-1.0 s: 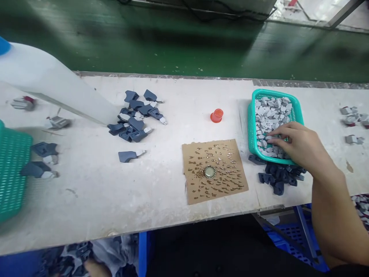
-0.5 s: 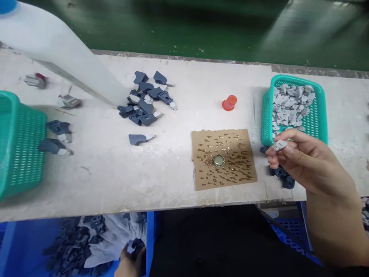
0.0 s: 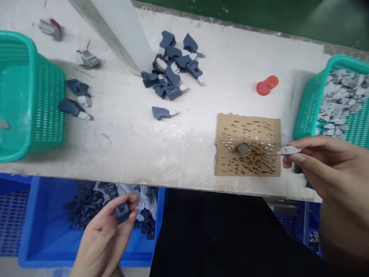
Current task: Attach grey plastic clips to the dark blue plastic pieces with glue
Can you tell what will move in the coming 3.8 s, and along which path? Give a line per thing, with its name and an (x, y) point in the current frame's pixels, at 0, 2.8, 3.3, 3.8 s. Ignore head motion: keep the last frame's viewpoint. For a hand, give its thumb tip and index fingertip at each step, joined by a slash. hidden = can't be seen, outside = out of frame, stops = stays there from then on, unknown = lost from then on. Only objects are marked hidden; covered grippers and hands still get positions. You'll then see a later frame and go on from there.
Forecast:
grey plastic clip: (289, 151) (162, 111) stops
dark blue plastic piece: (122, 212) (154, 121) stops
grey plastic clip: hidden (332, 124) (367, 133) (296, 156)
right hand: (285, 154)/(287, 148) (335, 125)/(332, 115) outside/(361, 129) (294, 158)/(294, 152)

